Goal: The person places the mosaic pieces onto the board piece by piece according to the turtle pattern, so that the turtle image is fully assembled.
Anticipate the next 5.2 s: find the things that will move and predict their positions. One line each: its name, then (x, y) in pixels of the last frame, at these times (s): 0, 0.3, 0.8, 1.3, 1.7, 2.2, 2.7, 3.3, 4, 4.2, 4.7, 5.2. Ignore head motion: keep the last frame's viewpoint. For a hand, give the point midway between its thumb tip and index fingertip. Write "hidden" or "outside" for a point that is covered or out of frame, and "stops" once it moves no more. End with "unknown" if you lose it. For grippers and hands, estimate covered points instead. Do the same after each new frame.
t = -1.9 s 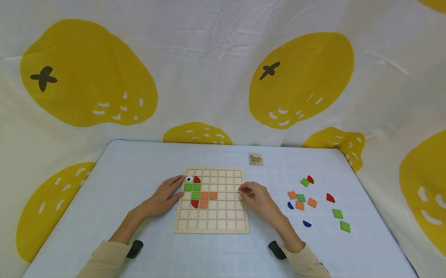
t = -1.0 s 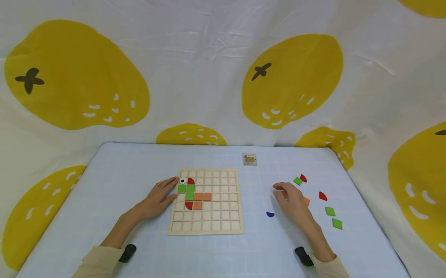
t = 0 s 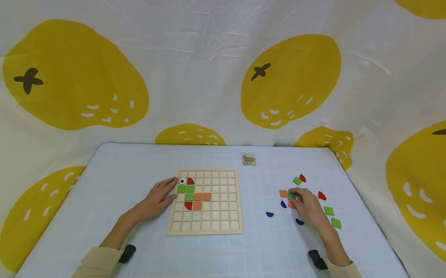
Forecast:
teal square tile: (292, 196) (289, 196) (276, 190) (261, 188) (250, 188) (235, 188) (218, 194) (206, 203) stops
right hand: (290, 198) (288, 198) (277, 192) (262, 189) (249, 188) (235, 189) (218, 195) (205, 204) (206, 207) (206, 207) (212, 203) (229, 197)

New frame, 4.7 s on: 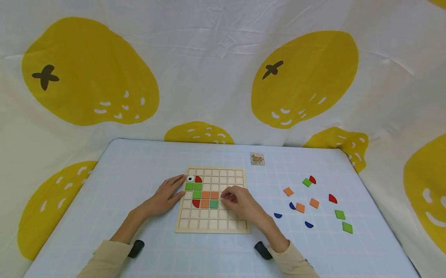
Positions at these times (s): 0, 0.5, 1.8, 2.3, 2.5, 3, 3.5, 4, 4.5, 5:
green square tile: (307, 182) (307, 182) (307, 182) (309, 181) (308, 181) (307, 183) (298, 182) (286, 183) (270, 183) (252, 185)
right hand: (220, 202) (237, 196) (295, 178) (304, 179) (305, 180) (305, 184) (298, 183) (285, 183) (271, 183) (251, 186)

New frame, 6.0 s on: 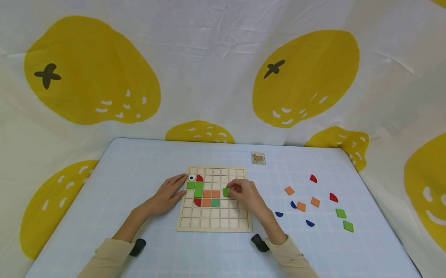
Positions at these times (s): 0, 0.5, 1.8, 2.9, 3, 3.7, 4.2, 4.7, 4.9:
orange square tile: (289, 191) (289, 191) (289, 191) (289, 190) (288, 190) (278, 188) (261, 190) (242, 194) (236, 195)
right hand: (226, 192) (224, 195) (249, 189) (286, 190) (286, 190) (277, 189) (260, 190) (242, 195) (235, 196)

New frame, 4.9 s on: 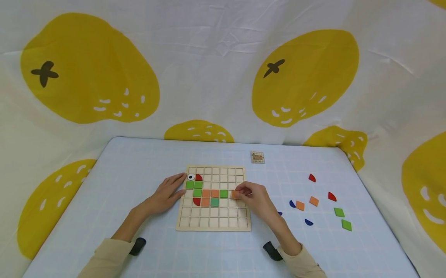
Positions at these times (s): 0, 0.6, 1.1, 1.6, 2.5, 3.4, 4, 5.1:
orange square tile: (235, 195) (224, 202) stops
orange square tile: (300, 205) (300, 205) (300, 205) (300, 205) (300, 205) (300, 205) (300, 205) (283, 192)
right hand: (234, 195) (223, 202) (223, 204) (232, 200) (265, 193) (296, 201) (297, 206) (281, 191)

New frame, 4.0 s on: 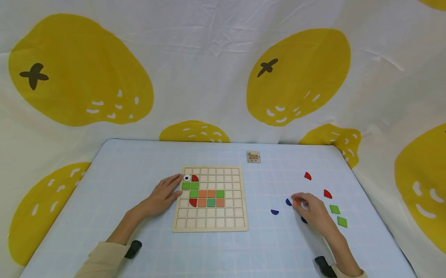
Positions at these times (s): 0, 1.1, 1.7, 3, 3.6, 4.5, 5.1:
orange square tile: (296, 203) (278, 190) (256, 187) (229, 194) stops
right hand: (293, 204) (277, 190) (256, 187) (229, 194) (229, 194) (265, 188) (295, 189)

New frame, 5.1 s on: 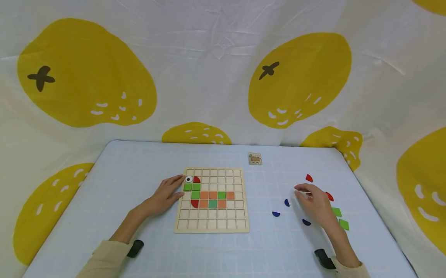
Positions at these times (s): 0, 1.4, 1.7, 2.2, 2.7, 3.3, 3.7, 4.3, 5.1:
green square tile: (337, 212) (335, 209) (332, 205) (317, 197) (300, 191) (280, 188) (266, 189) (245, 191) (232, 200)
right hand: (296, 192) (335, 210) (331, 207) (316, 199) (301, 192) (280, 189) (266, 190) (246, 193) (232, 201)

